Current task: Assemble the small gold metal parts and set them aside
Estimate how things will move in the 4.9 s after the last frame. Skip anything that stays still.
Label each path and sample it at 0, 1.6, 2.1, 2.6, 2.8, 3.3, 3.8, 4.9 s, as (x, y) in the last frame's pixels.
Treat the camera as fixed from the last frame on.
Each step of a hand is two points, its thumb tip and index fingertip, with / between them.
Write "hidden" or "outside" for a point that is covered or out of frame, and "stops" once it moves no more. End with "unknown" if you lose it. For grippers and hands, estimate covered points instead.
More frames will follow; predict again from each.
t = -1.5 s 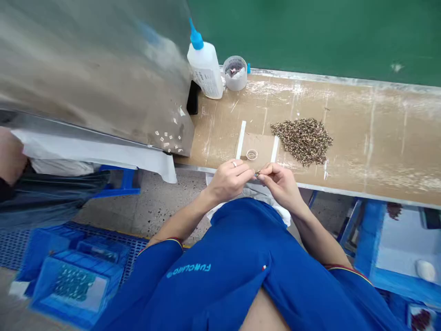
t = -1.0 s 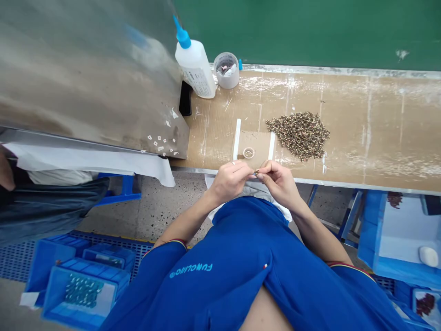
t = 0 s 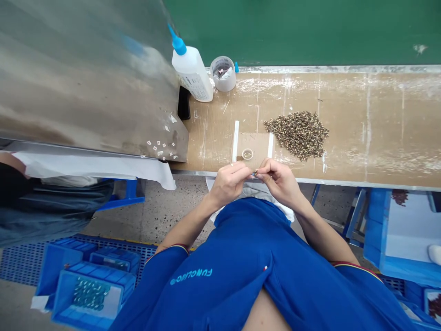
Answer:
small blue-grey piece with gold metal cap: (255, 173) (368, 116) stops
small blue-grey piece: hidden hidden hidden hidden hidden hidden (218, 157) (234, 159)
right hand: (254, 173)/(260, 180) (355, 137)/(352, 136) (352, 135)/(349, 134) (353, 137)/(346, 138) (349, 144)/(341, 145) (344, 149)/(343, 150) (341, 151)/(343, 151) (310, 157)/(311, 156)

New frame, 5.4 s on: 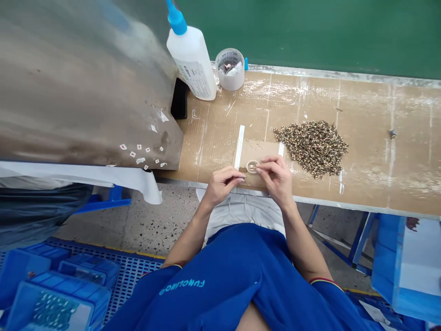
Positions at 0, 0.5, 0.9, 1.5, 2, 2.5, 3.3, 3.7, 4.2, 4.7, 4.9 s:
thin glue applicator stick: (255, 167) (255, 166) (264, 168) (256, 179) (256, 180) (256, 180) (258, 166) hidden hidden hidden hidden
right hand: (257, 168)/(255, 169) (258, 166)/(254, 168) (272, 164)/(269, 167) (266, 176)/(265, 176) (263, 178)/(261, 178) (263, 179)/(262, 179) (264, 166)/(262, 168) (279, 152)/(275, 148) (279, 139)/(274, 142) (275, 147)/(278, 142) (274, 145)/(277, 141)

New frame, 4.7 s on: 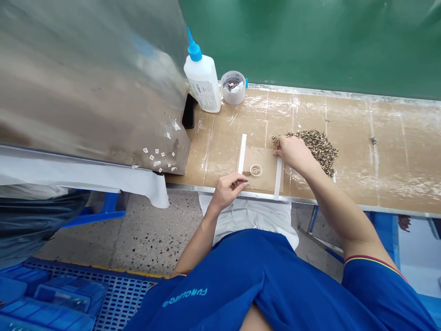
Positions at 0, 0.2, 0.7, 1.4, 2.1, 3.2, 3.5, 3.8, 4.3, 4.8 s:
small blue-grey piece: (246, 181) (245, 180) (246, 181) (255, 188) (256, 187) (252, 186) stops
left hand: (248, 182)/(247, 184) (247, 182)/(247, 184) (247, 182)/(248, 184) (255, 188)/(252, 191) (256, 186)/(253, 190) (253, 188)/(248, 193) stops
right hand: (274, 153)/(277, 148) (273, 151)/(276, 147) (276, 147)/(274, 145) (263, 185)/(263, 185) (259, 185)/(259, 187) (254, 187)/(256, 191) stops

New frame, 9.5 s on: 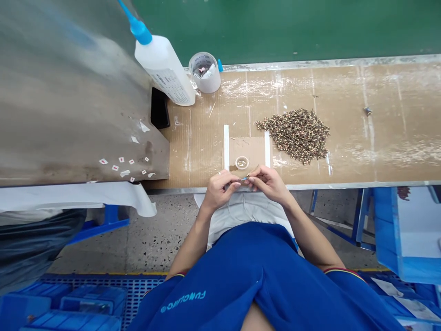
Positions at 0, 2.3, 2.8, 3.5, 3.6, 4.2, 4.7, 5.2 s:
small blue-grey piece: (244, 179) (372, 117) stops
small blue-grey piece: hidden hidden hidden (180, 202) (201, 192) (237, 181) stops
right hand: (248, 178)/(250, 180) (361, 139)/(361, 145) (354, 142)/(358, 146) (363, 138)/(361, 152) (358, 146)/(357, 157) (247, 165)/(248, 164) (244, 161)/(240, 166) (246, 160)/(243, 166)

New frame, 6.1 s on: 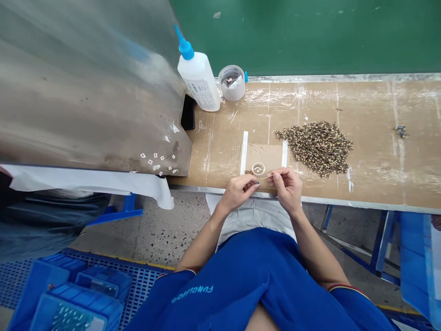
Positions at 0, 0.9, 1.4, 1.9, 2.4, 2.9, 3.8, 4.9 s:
thin glue applicator stick: (265, 177) (264, 181) (264, 182) (264, 181) (264, 181) (264, 180) (264, 181) (261, 168)
right hand: (275, 173)/(273, 176) (269, 177)/(267, 178) (269, 179)/(265, 181) (269, 178)/(265, 181) (269, 178)/(265, 180) (269, 177)/(266, 179) (268, 178)/(265, 180) (264, 167)/(260, 170)

